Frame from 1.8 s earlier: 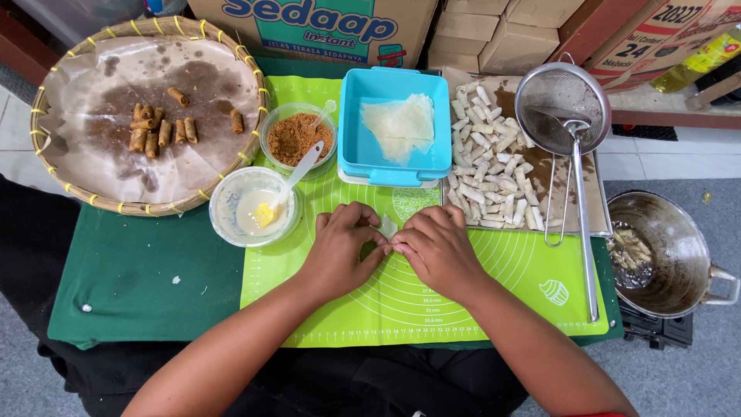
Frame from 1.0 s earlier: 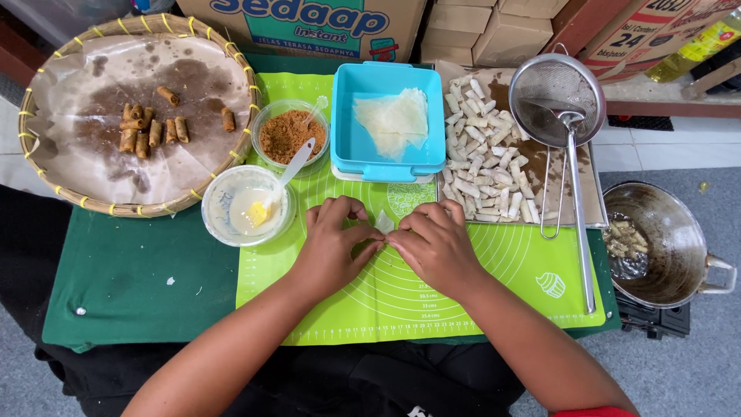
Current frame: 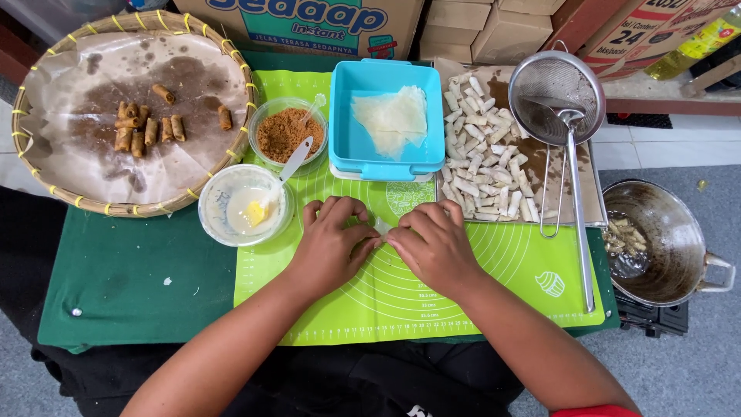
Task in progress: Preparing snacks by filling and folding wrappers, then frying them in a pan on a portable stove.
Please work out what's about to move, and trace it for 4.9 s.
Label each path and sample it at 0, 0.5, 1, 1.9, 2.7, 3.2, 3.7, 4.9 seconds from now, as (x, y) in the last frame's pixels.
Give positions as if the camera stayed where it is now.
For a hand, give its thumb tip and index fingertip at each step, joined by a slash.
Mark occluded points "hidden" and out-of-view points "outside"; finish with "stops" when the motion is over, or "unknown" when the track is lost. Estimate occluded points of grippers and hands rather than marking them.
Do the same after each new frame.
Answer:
small white rolled wrapper: (382, 231) (381, 229) (381, 232) (381, 233) (380, 229) (386, 236) (388, 241) (469, 189)
left hand: (376, 239)/(369, 238) (379, 240)/(372, 236) (377, 235)/(371, 234) (379, 234)/(370, 232) (372, 231)/(366, 233) (377, 240)/(372, 240) (382, 248)/(374, 242) (451, 243)/(448, 200)
right hand: (390, 236)/(394, 237) (391, 232)/(391, 231) (386, 235)/(391, 231) (388, 232)/(390, 230) (403, 229)/(393, 209) (388, 242)/(385, 227) (390, 244)/(390, 237) (469, 198)/(472, 187)

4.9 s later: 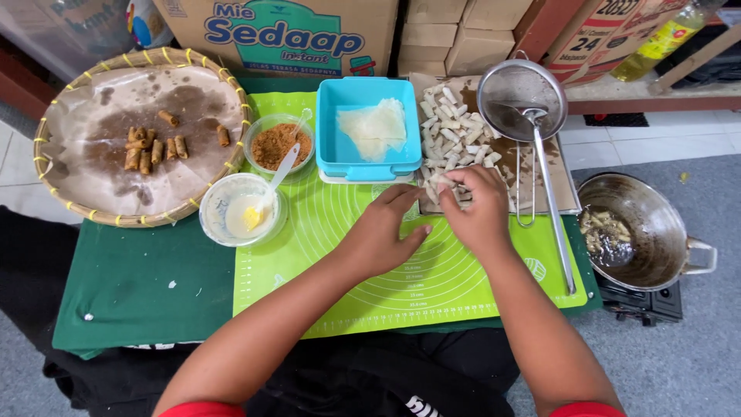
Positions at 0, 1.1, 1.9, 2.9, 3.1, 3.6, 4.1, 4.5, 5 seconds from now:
triangular pastry wrapper: hidden hidden (379, 120) (379, 118) (374, 119) (398, 109) (400, 126) (368, 198) (355, 231)
left hand: (427, 227)/(423, 190) (389, 186)/(377, 157) (372, 190)/(356, 158) (372, 183)/(353, 147) (370, 149)/(352, 141) (360, 147)/(356, 166) (362, 152)/(358, 140) (352, 204)/(352, 202) (336, 235)/(331, 222)
right hand: (444, 189)/(446, 178) (415, 144)/(411, 138) (390, 138)/(393, 133) (400, 113)/(398, 117) (397, 116)/(390, 118) (434, 100)/(426, 100) (422, 117)/(417, 120) (387, 193)/(376, 183) (388, 205)/(382, 188)

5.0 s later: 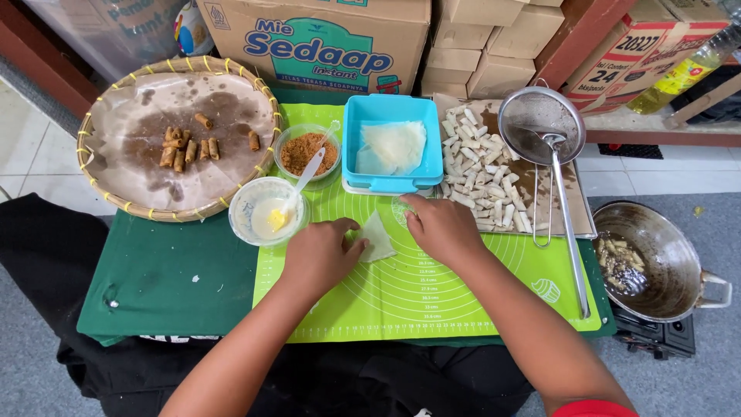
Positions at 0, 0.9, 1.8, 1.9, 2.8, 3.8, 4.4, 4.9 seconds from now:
pastry brush with yellow head: (300, 185) (300, 185) (300, 185) (300, 185) (301, 184) (378, 158) (381, 162) (412, 188)
plastic cup of white paste: (267, 212) (267, 212) (267, 212) (267, 212) (275, 209) (298, 210) (267, 208) (266, 217)
left hand: (359, 242)/(354, 230) (366, 211)/(363, 183) (363, 271)/(361, 252) (361, 263)/(357, 241) (293, 245)/(253, 175) (312, 247)/(283, 178) (279, 241)/(240, 177) (314, 244)/(277, 190)
right hand: (410, 217)/(404, 201) (423, 207)/(421, 184) (396, 259)/(395, 261) (392, 250)/(391, 250) (315, 185)/(313, 170) (398, 136)/(391, 137) (412, 141)/(401, 143) (436, 165)/(427, 170)

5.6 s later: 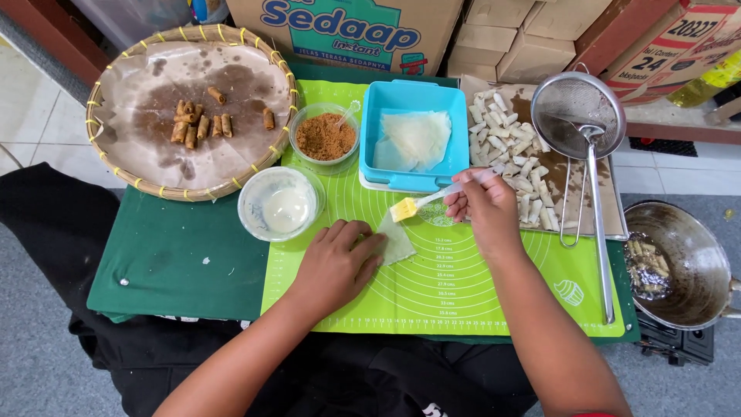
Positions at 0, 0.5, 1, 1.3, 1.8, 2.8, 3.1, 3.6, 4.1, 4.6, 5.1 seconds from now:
pastry brush with yellow head: (439, 195) (433, 196) (433, 197) (432, 198) (433, 198) (440, 174) (375, 172) (317, 178) stops
plastic cup of brown filling: (324, 136) (324, 136) (324, 136) (324, 136) (324, 136) (324, 136) (324, 136) (324, 136) (322, 135) (314, 125) (316, 110)
small clear plastic spoon: (348, 114) (348, 114) (348, 114) (348, 114) (348, 114) (348, 114) (348, 114) (348, 114) (349, 110) (348, 111) (349, 97)
left hand: (378, 256)/(379, 241) (375, 256)/(377, 238) (377, 256)/(377, 238) (377, 256)/(377, 238) (375, 256)/(377, 238) (345, 247)/(345, 216) (285, 232)/(222, 165) (291, 232)/(241, 157) (295, 140)/(278, 158) (280, 130)/(279, 146) (278, 119)/(277, 134)
right hand: (466, 174)/(456, 179) (456, 181)/(449, 183) (456, 182)/(449, 184) (460, 181)/(451, 185) (459, 182)/(450, 185) (479, 162)/(468, 160) (413, 156)/(400, 156) (355, 140)/(345, 124) (360, 109)/(360, 99) (363, 108)/(363, 109) (369, 92)/(372, 98)

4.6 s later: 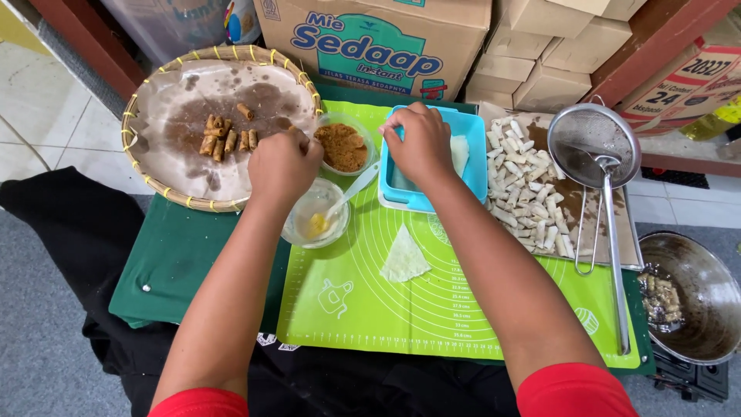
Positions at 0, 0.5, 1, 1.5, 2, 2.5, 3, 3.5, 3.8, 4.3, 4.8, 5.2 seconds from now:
small clear plastic spoon: (375, 133) (379, 121) (375, 137) (378, 136) (385, 135) (401, 133) (443, 202) (435, 247) (430, 251) (431, 249) (433, 247) (445, 233)
left hand: (308, 149)/(305, 163) (310, 139)/(307, 152) (319, 142)/(314, 153) (318, 147)/(309, 161) (310, 148)/(309, 165) (319, 157)/(305, 182) (341, 191)/(339, 191) (391, 284)/(381, 243) (392, 277)/(384, 245) (394, 277)/(385, 247) (394, 277)/(385, 248) (385, 263)/(383, 237)
right hand: (389, 131)/(389, 132) (397, 117)/(400, 123) (392, 132)/(391, 140) (404, 130)/(398, 136) (414, 130)/(408, 136) (427, 131)/(423, 135) (474, 195)/(467, 200) (461, 248)/(454, 246) (456, 253)/(451, 252) (455, 249)/(452, 248) (456, 246)/(454, 248) (477, 236)/(466, 235)

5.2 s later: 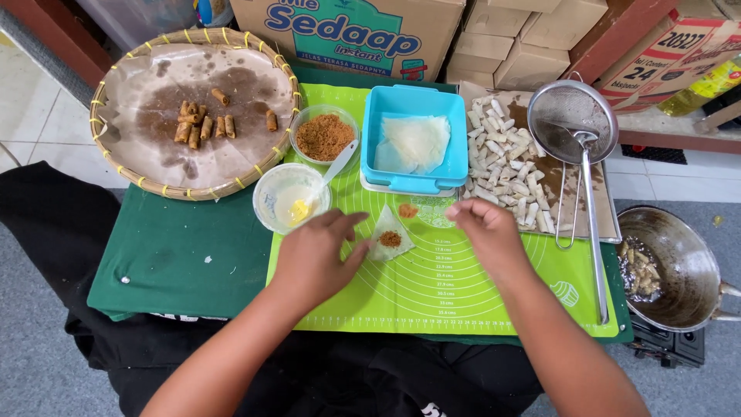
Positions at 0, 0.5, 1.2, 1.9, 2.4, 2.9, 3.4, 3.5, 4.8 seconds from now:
small clear plastic spoon: (425, 211) (371, 112) (351, 124) stops
left hand: (365, 244)/(363, 218) (293, 163)/(287, 150) (351, 225)/(344, 197) (357, 237)/(347, 221) (379, 234)/(372, 230) (377, 227)/(377, 225) (375, 228)/(370, 224) (374, 235)/(367, 231) (375, 252)/(374, 238)
right hand: (456, 212)/(446, 213) (397, 105)/(392, 111) (405, 175)/(407, 178) (418, 231)/(420, 235) (414, 233)/(415, 237) (414, 234)/(417, 236) (416, 237)/(420, 238) (417, 234)/(419, 235) (429, 256)/(421, 255)

